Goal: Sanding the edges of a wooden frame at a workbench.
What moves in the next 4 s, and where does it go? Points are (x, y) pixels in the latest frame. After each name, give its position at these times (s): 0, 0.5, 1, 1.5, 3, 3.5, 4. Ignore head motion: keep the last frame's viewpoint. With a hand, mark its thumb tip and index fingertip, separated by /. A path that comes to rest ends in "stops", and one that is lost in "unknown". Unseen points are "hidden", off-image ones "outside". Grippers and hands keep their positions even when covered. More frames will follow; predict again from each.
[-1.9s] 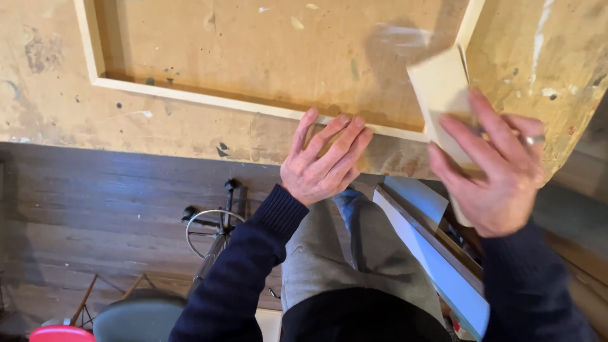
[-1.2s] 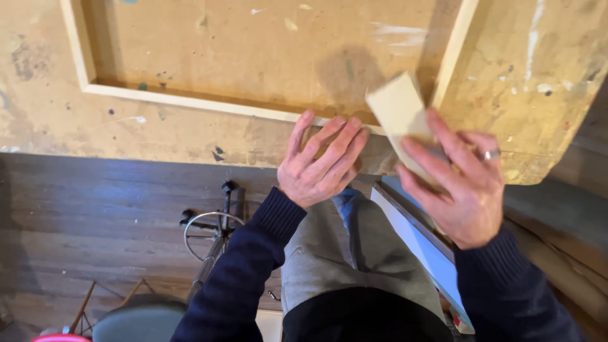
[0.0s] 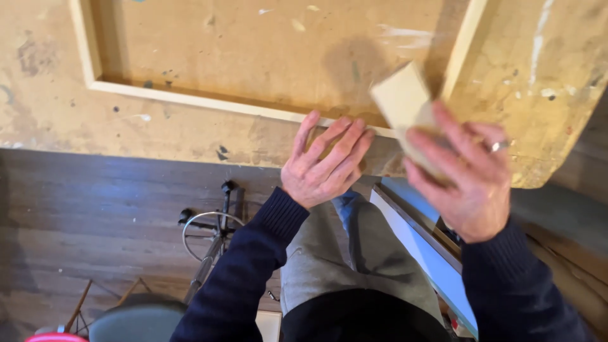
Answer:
sanding block: (423, 135) (465, 120) (455, 146) (430, 133) (449, 132) (470, 145) (435, 150)
right hand: (420, 161)/(429, 136) (438, 152)/(449, 129) (437, 165)/(440, 148) (427, 160)/(433, 136) (442, 169)/(441, 152) (448, 168)/(445, 159) (437, 167)/(437, 151)

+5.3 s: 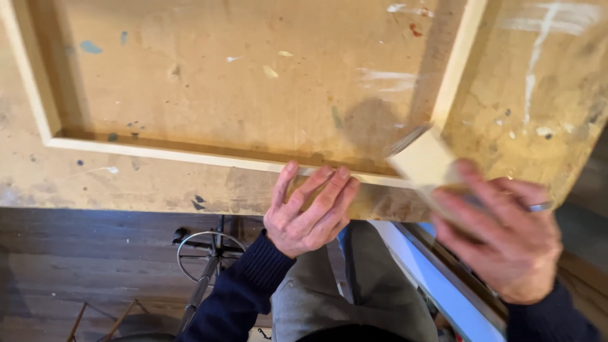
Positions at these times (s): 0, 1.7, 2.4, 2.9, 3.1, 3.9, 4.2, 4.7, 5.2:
sanding block: (448, 192) (568, 288) (592, 283) (450, 203) (432, 183) (438, 173) (438, 174) (424, 198) (400, 194)
rectangular wooden frame: (236, 162) (261, 163) (413, 169) (270, 172) (277, 171) stops
left hand: (337, 199)/(353, 178) (467, 259)/(485, 225) (410, 181)/(441, 148) (325, 192)/(333, 174) (326, 190)/(335, 174) (332, 200)/(345, 186) stops
right hand: (432, 216)/(429, 203) (533, 301)/(568, 278) (572, 298)/outside (438, 232)/(452, 210) (421, 214)/(422, 189) (408, 206)/(410, 186) (408, 208)/(411, 187) (406, 213)/(411, 193) (396, 216)/(402, 194)

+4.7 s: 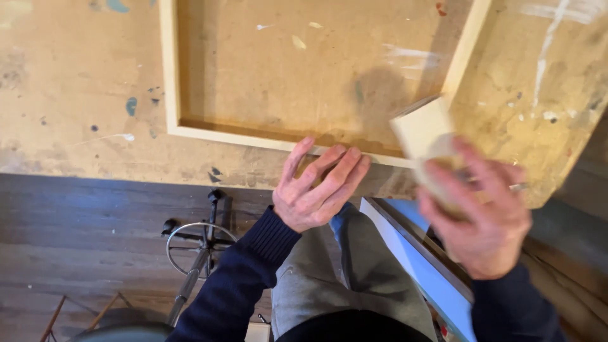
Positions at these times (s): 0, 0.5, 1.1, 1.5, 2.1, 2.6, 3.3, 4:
sanding block: (439, 169) (415, 165) (416, 167) (457, 155) (456, 156) (429, 175) (462, 153) (424, 153)
right hand: (419, 185)/(428, 163) (409, 188)/(419, 164) (413, 189)/(422, 164) (431, 179)/(438, 154) (424, 180)/(433, 155) (426, 193)/(435, 169) (431, 180)/(434, 162) (416, 187)/(420, 163)

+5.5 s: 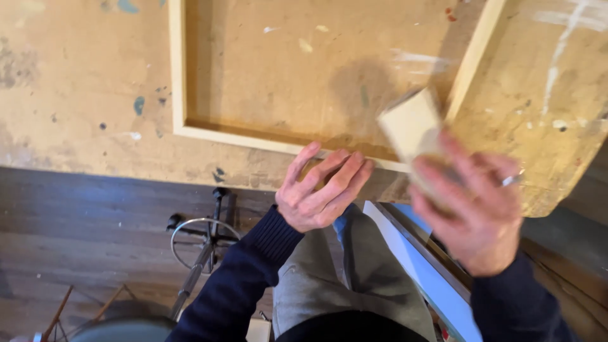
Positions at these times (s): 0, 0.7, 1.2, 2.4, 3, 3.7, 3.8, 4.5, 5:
sanding block: (429, 160) (449, 189) (432, 163) (429, 165) (423, 178) (434, 190) (468, 167) (444, 154) (463, 175)
right hand: (425, 195)/(428, 173) (441, 200)/(442, 181) (427, 193)/(429, 171) (423, 196)/(427, 174) (421, 198)/(418, 184) (435, 201)/(432, 186) (435, 191)/(431, 178) (423, 186)/(424, 172) (433, 194)/(433, 186)

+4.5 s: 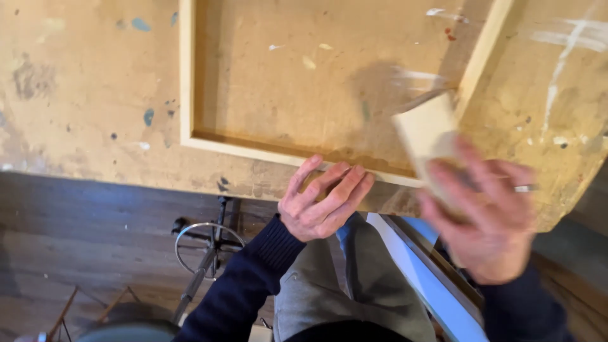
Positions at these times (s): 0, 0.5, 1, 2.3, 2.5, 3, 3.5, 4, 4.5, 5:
sanding block: (443, 169) (462, 190) (425, 203) (460, 185) (431, 197) (442, 175) (462, 184) (424, 196) (444, 170) (465, 194)
right hand: (423, 200)/(423, 187) (433, 208)/(432, 200) (424, 216)/(427, 204) (424, 203)/(434, 186) (423, 215)/(437, 192) (421, 204)/(434, 181) (429, 205)/(438, 186) (422, 210)/(431, 193) (429, 200)/(430, 186) (439, 211)/(438, 201)

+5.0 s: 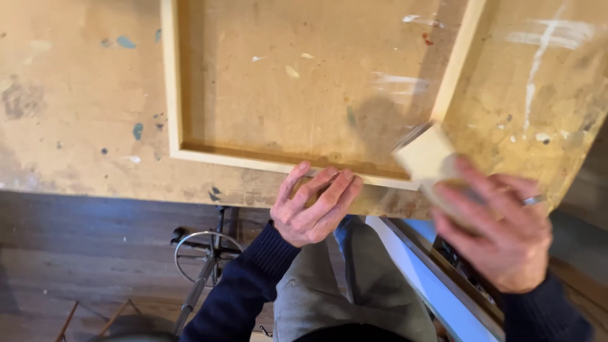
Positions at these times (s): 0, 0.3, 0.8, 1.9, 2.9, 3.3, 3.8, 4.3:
sanding block: (450, 190) (444, 190) (413, 199) (440, 172) (412, 194) (466, 234) (502, 260) (529, 279)
left hand: (339, 185)/(357, 178) (338, 186)/(354, 178) (342, 185)/(357, 178) (341, 185)/(356, 179) (342, 190)/(358, 180) (341, 188)/(351, 178) (384, 214)/(398, 196) (417, 224)/(429, 201)
right hand: (427, 207)/(424, 198) (423, 206)/(422, 195) (418, 213)/(413, 208) (418, 204)/(417, 193) (417, 217)/(412, 206) (452, 253)/(452, 257) unknown

